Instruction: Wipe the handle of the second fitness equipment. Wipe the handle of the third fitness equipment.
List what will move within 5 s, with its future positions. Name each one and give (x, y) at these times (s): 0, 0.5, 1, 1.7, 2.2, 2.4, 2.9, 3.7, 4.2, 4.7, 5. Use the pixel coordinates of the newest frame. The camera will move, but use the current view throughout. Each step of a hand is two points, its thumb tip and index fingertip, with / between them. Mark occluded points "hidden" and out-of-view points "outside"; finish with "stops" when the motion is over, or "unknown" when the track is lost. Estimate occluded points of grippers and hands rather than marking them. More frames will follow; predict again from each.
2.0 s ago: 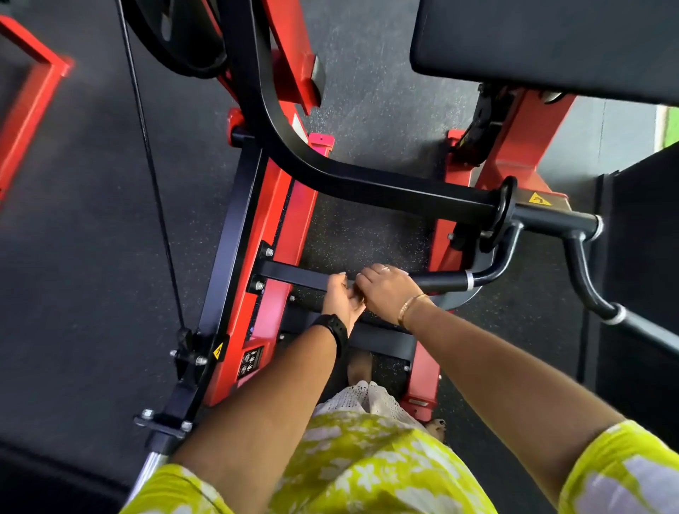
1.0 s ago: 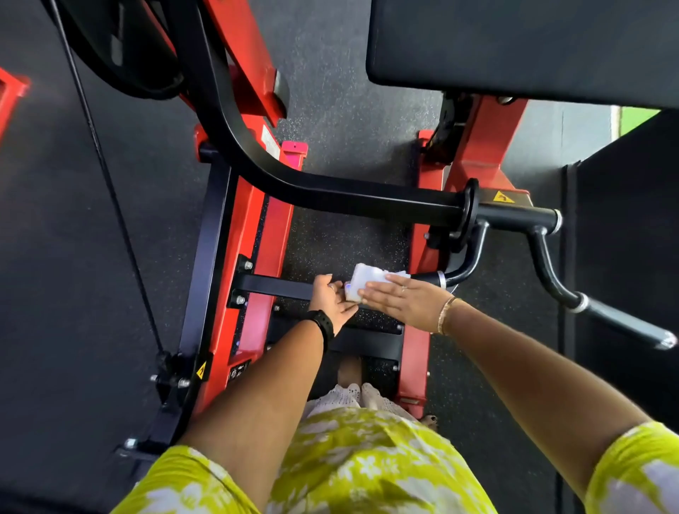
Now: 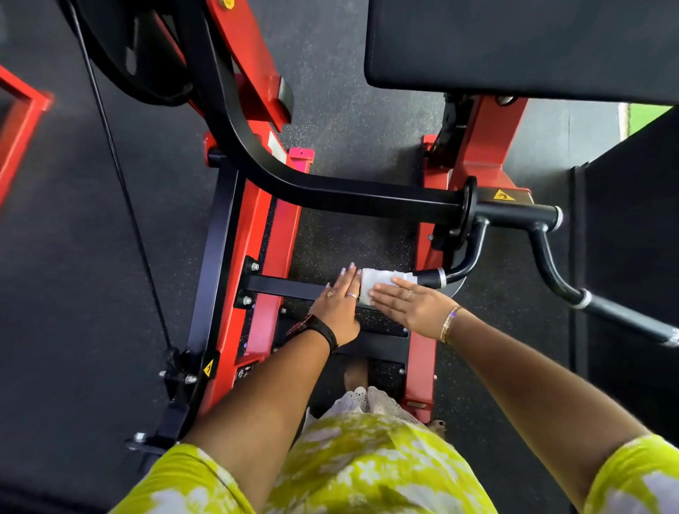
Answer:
white cleaning wipe: (382, 283) (416, 279) (387, 269) (413, 271) (415, 274) (451, 270) (395, 274) (379, 260) (398, 425) outside outside
left hand: (352, 314)/(356, 268) (372, 314)/(377, 270) (370, 316)/(368, 266) (375, 320)/(369, 267) (375, 321)/(368, 268) (378, 319)/(369, 268) (388, 243)/(385, 231) (359, 244)/(352, 250) (364, 437)/(359, 456) outside outside
right hand: (397, 305)/(380, 296) (441, 304)/(426, 299) (403, 301)/(381, 275) (430, 299)/(420, 259) (435, 285)/(411, 253) (475, 290)/(450, 253) (394, 262)/(381, 273) (382, 256)/(384, 231) (406, 382)/(410, 392) outside outside

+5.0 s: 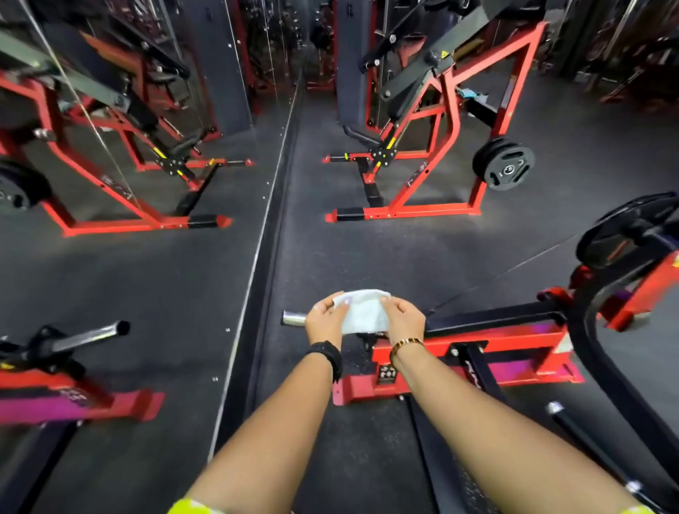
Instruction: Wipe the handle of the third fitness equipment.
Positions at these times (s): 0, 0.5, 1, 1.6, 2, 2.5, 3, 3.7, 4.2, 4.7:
white cleaning wipe: (363, 312) (298, 251) (284, 210) (306, 168) (357, 150) (394, 120) (398, 111) (451, 95) (503, 88) (558, 72)
left hand: (348, 303)/(344, 297) (283, 243)/(278, 237) (272, 203)/(271, 200) (295, 162)/(295, 161) (350, 145)/(350, 140) (390, 110)/(393, 109) (392, 101)/(397, 102) (447, 86)/(452, 86) (498, 80)/(501, 77) (555, 63)/(557, 59)
right hand: (382, 301)/(380, 300) (315, 240)/(313, 242) (299, 203)/(297, 201) (319, 162)/(317, 160) (370, 147)/(367, 145) (405, 116)/(402, 116) (410, 110)/(407, 109) (463, 91)/(460, 90) (518, 84)/(515, 84) (573, 71)/(570, 71)

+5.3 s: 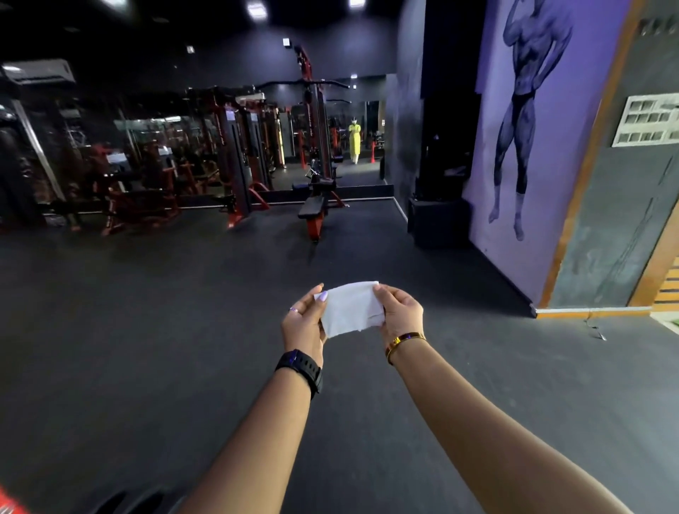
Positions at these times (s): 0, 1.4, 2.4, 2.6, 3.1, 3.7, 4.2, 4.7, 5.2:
white cleaning wipe: (352, 308) (275, 193) (249, 175) (249, 168) (240, 162) (238, 160) (239, 156) (236, 155) (244, 153)
left hand: (327, 297)/(325, 289) (266, 189)/(266, 186) (243, 173)/(242, 171) (242, 165)/(242, 163) (235, 160)/(234, 158) (233, 158)/(233, 157) (235, 155)/(235, 154) (233, 154)/(232, 153) (241, 152)/(241, 151)
right hand: (374, 290)/(371, 292) (283, 187)/(283, 188) (254, 173)/(254, 171) (254, 166)/(253, 165) (245, 161)/(245, 159) (243, 159)/(242, 157) (243, 155)/(243, 154) (240, 154)/(239, 153) (248, 152)/(248, 151)

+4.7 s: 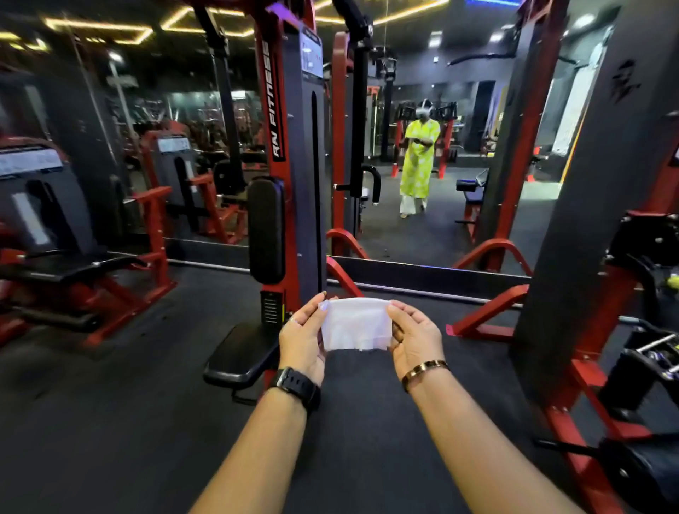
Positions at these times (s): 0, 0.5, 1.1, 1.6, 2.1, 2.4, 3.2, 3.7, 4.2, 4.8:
white cleaning wipe: (356, 324) (375, 235) (377, 198) (371, 178) (367, 164) (366, 170) (362, 164) (365, 164) (370, 164) (375, 171)
left hand: (330, 308)/(328, 299) (361, 225)/(359, 219) (366, 191)/(365, 188) (363, 172)/(362, 169) (357, 159)/(359, 155) (361, 159)/(363, 150) (359, 158)/(359, 144) (360, 158)/(359, 145) (360, 160)/(358, 145) (364, 164)/(364, 150)
right hand: (386, 311)/(388, 306) (392, 231)/(394, 226) (389, 193)/(390, 190) (380, 175)/(381, 172) (370, 155)/(370, 152) (367, 161)/(366, 160) (363, 166)/(364, 160) (366, 168)/(364, 162) (366, 170)/(365, 162) (371, 174)/(379, 165)

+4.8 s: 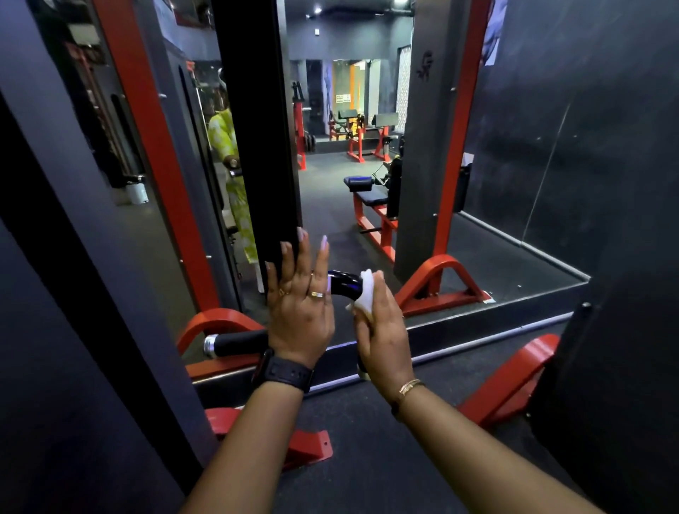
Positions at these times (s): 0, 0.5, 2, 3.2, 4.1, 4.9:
white cleaning wipe: (365, 294) (370, 316) (341, 354) (363, 372) (328, 270) hidden
left hand: (321, 281)/(321, 235) (332, 280)/(334, 254) (327, 284)/(333, 255) (331, 283)/(335, 258) (319, 297)/(309, 244) (333, 292)/(320, 252)
right hand: (354, 306)/(376, 270) (380, 341)/(364, 315) (360, 365)/(345, 349) (377, 347)/(347, 359) (341, 295)/(329, 268) (341, 299)/(331, 271)

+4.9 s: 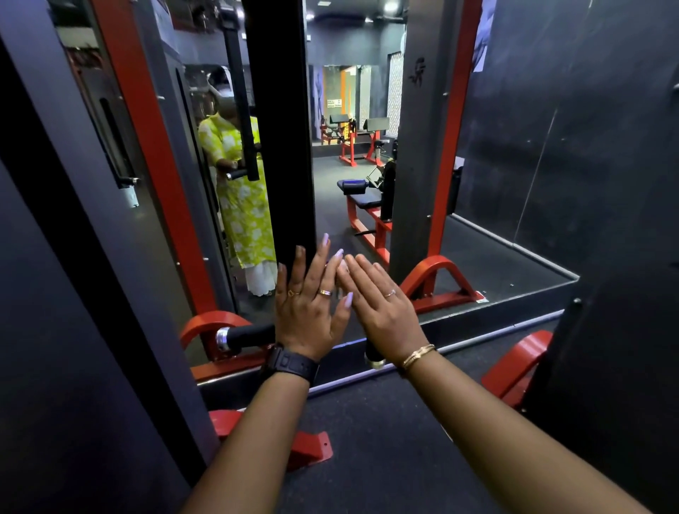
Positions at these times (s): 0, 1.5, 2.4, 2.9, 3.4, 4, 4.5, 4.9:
white cleaning wipe: hidden (390, 343) (267, 325) (227, 345) (232, 334) (240, 333) (247, 329) (249, 331)
left hand: (348, 283)/(334, 245) (353, 307)/(368, 268) (230, 324)/(210, 302) (196, 339)/(224, 321) (194, 340)/(221, 321) (196, 340)/(220, 320) (192, 342)/(219, 323) (191, 341)/(211, 321)
right hand: (354, 291)/(345, 264) (377, 356)/(366, 337) (282, 326)/(262, 313) (260, 358)/(239, 334) (262, 348)/(245, 328) (242, 356)/(230, 332) (261, 354)/(274, 330) (226, 358)/(239, 341)

